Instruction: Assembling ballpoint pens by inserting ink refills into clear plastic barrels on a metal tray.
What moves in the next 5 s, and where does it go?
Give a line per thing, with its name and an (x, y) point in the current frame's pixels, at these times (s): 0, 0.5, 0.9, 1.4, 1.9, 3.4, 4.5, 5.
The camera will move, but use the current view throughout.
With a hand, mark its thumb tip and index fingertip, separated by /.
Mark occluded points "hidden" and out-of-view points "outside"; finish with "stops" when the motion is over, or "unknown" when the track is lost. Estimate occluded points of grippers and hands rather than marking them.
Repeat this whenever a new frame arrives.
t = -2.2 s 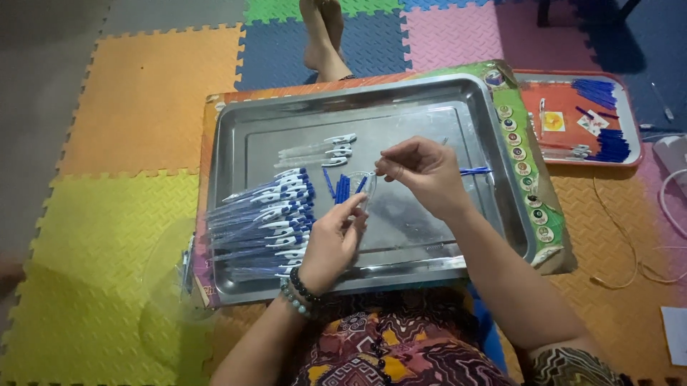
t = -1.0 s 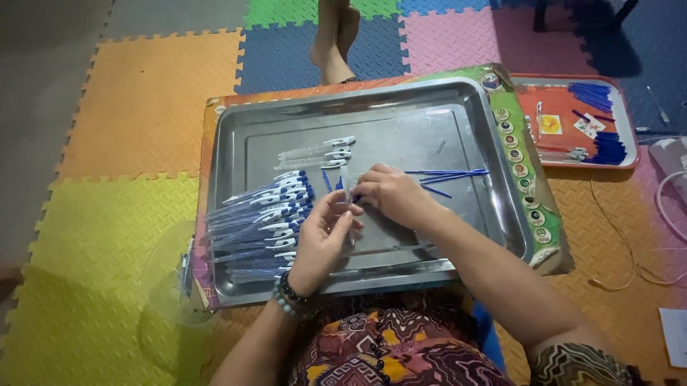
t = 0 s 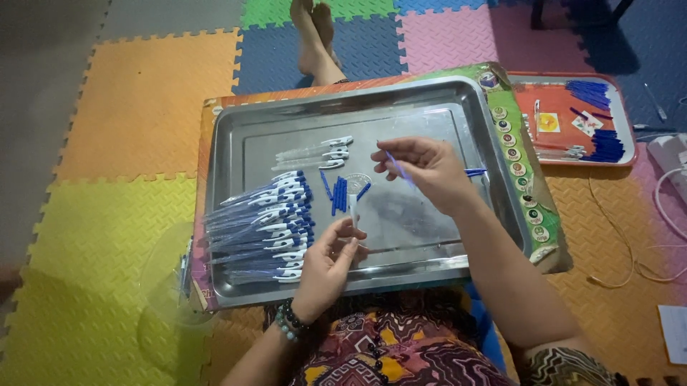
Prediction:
thin blue ink refill: (399, 168) (390, 155) (382, 160) (373, 183) hidden hidden hidden hidden
left hand: (355, 242)/(354, 219) (360, 247)/(362, 223) (359, 246)/(362, 223) (359, 246)/(361, 223) (341, 235)/(341, 210) (353, 242)/(357, 217) stops
right hand: (389, 162)/(382, 149) (378, 175)/(373, 167) (371, 185)/(363, 171) (372, 185)/(367, 143) (364, 190)/(359, 186) (371, 177)/(371, 166) (368, 189)/(366, 188) (369, 190)/(367, 190)

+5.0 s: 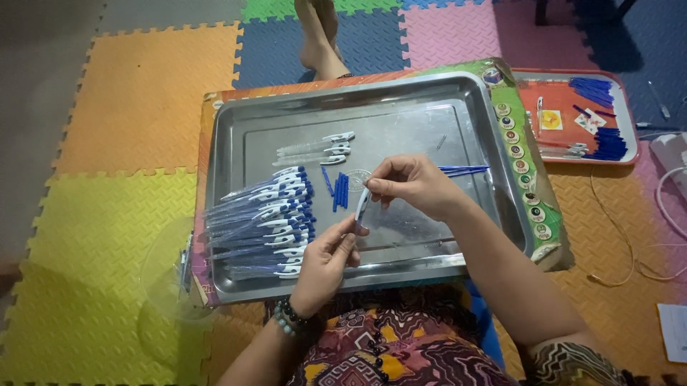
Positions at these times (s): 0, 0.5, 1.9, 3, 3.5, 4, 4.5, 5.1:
clear pen barrel with white clip: (311, 161) (311, 161) (311, 161) (311, 161) (311, 161) (311, 161) (318, 156) (368, 214)
left hand: (350, 236)/(358, 213) (352, 237)/(359, 216) (354, 238)/(360, 216) (284, 194)/(278, 171) (300, 223)/(295, 175) (297, 157)/(301, 149) (297, 150)/(308, 143) (370, 237)/(371, 221)
right hand: (370, 187)/(369, 187) (371, 188)/(371, 188) (373, 188)/(372, 190) (378, 168)/(373, 169) (380, 165)/(375, 170) (399, 147)/(398, 150) (435, 160)/(430, 155) (426, 197)/(428, 195)

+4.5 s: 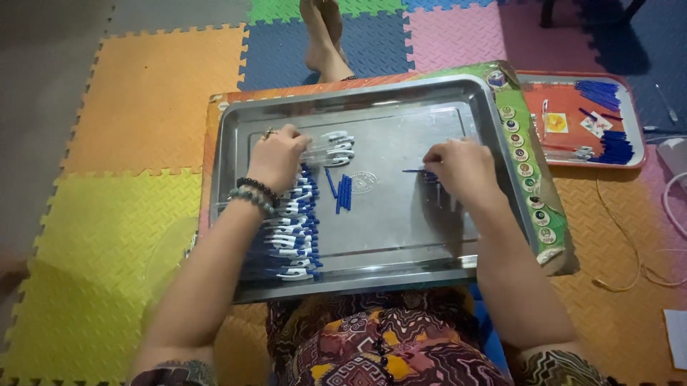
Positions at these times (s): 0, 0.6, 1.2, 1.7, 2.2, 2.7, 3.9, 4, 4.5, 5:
clear pen barrel with white clip: (317, 160) (365, 219) (368, 228) (365, 229) (367, 229) (367, 229) (365, 231) (361, 233) (356, 230) (355, 226)
thin blue ink refill: hidden hidden hidden hidden (427, 179) (397, 161) (365, 219) (362, 223) (357, 222) (356, 217)
bunch of blue pen plungers: (342, 193) (342, 193) (342, 193) (342, 193) (342, 193) (342, 193) (342, 193) (342, 193) (362, 184) (374, 191)
left hand: (297, 153)/(307, 146) (368, 241)/(369, 225) (373, 247)/(372, 228) (370, 243)/(368, 226) (372, 245)/(368, 227) (371, 246)/(369, 227) (370, 250)/(370, 233) (368, 253)/(368, 232) (364, 251)/(363, 232) (363, 248)/(361, 230)
right hand: (434, 164)/(430, 159) (425, 202)/(427, 199) (379, 181)/(381, 178) (409, 165)/(410, 160) (434, 173)/(435, 174) (404, 163)/(392, 150) (371, 172)/(352, 166) (353, 195)/(336, 182) (369, 194)/(360, 188) (379, 195)/(370, 190)

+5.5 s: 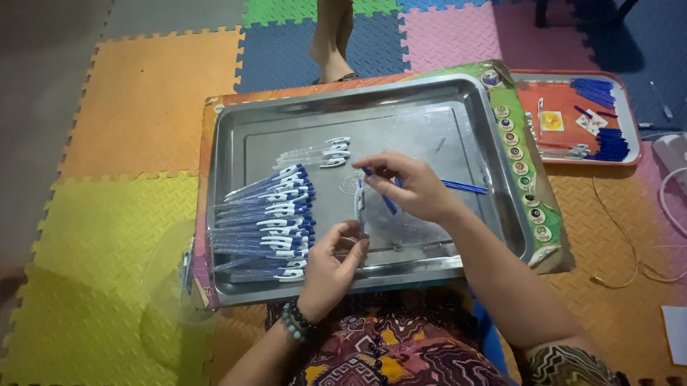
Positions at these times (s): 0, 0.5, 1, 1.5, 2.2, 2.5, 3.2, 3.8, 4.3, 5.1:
clear pen barrel with white clip: (362, 222) (364, 222) (372, 232) (363, 243) (369, 226) (369, 226) (359, 229) (365, 231) (363, 228) (359, 224)
thin blue ink refill: (362, 214) (365, 212) (396, 163) (414, 139) (402, 156) (399, 160) hidden hidden hidden hidden
blue pen plunger: (370, 174) (395, 162) (418, 151) (443, 139) (432, 146) (426, 152) (387, 180) (381, 187) (375, 186) hidden
left hand: (367, 244)/(363, 227) (364, 242)/(361, 215) (368, 244)/(368, 214) (360, 236)/(371, 223) (369, 240)/(366, 204) (369, 242)/(368, 204) (359, 244)/(356, 211) (366, 245)/(365, 211) (360, 242)/(364, 213) (353, 238)/(359, 217)
right hand: (371, 182)/(359, 164) (372, 178)/(366, 174) (415, 128)/(409, 125) (442, 107)/(444, 101) (432, 119)/(435, 106) (422, 125)/(425, 112) (386, 163)/(377, 164) (382, 165)/(386, 161) (378, 171)/(380, 167) (373, 185)/(374, 185)

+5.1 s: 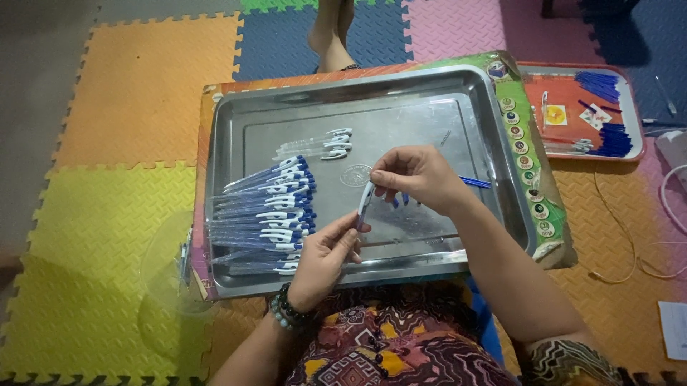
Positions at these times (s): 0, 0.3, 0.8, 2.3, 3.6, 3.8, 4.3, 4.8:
clear pen barrel with white clip: (360, 217) (360, 217) (298, 200) hidden hidden hidden hidden hidden
clear pen barrel with white clip: (311, 155) (311, 155) (311, 155) (321, 163) (373, 210) stops
left hand: (353, 231)/(360, 209) (353, 232)/(360, 210) (295, 216)/(303, 188) (318, 157)/(322, 158) (374, 212)/(377, 190) stops
right hand: (374, 177)/(375, 177) (374, 178)/(376, 179) (417, 134)/(419, 129) (384, 179)/(387, 173) (382, 166)/(386, 161) (381, 169)/(386, 165) (384, 174)/(384, 172) (386, 168)/(387, 170)

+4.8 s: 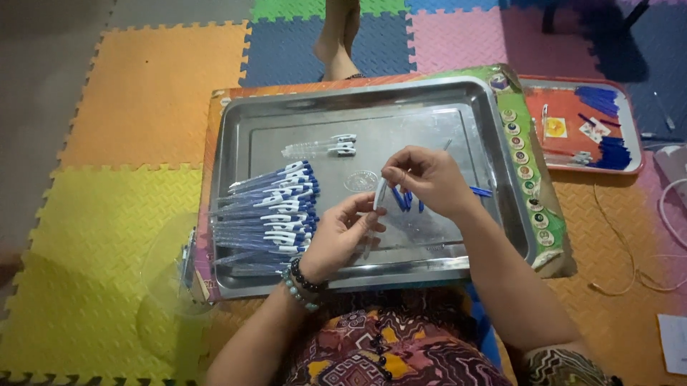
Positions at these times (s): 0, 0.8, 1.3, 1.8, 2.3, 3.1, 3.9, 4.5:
clear pen barrel with white clip: (374, 213) (371, 213) (372, 219) (374, 220) (373, 221) (374, 227) (371, 222) (371, 223)
thin blue ink refill: hidden hidden (445, 188) (402, 172) (403, 174) (390, 180) hidden hidden
blue pen plunger: hidden (396, 196) (396, 196) (396, 196) (396, 196) hidden (392, 188) (385, 171)
left hand: (374, 215)/(380, 195) (372, 212)/(378, 191) (373, 218)/(378, 197) (375, 221)/(373, 186) (374, 225)/(370, 182) (373, 231)/(379, 189) (370, 222)/(364, 178) (372, 223)/(372, 189)
right hand: (389, 171)/(389, 172) (412, 153)/(409, 145) (444, 190)/(449, 187) (400, 171)/(393, 166) (398, 174)/(391, 170) (387, 186)/(379, 182) (399, 201)/(404, 190) (387, 185)/(388, 168)

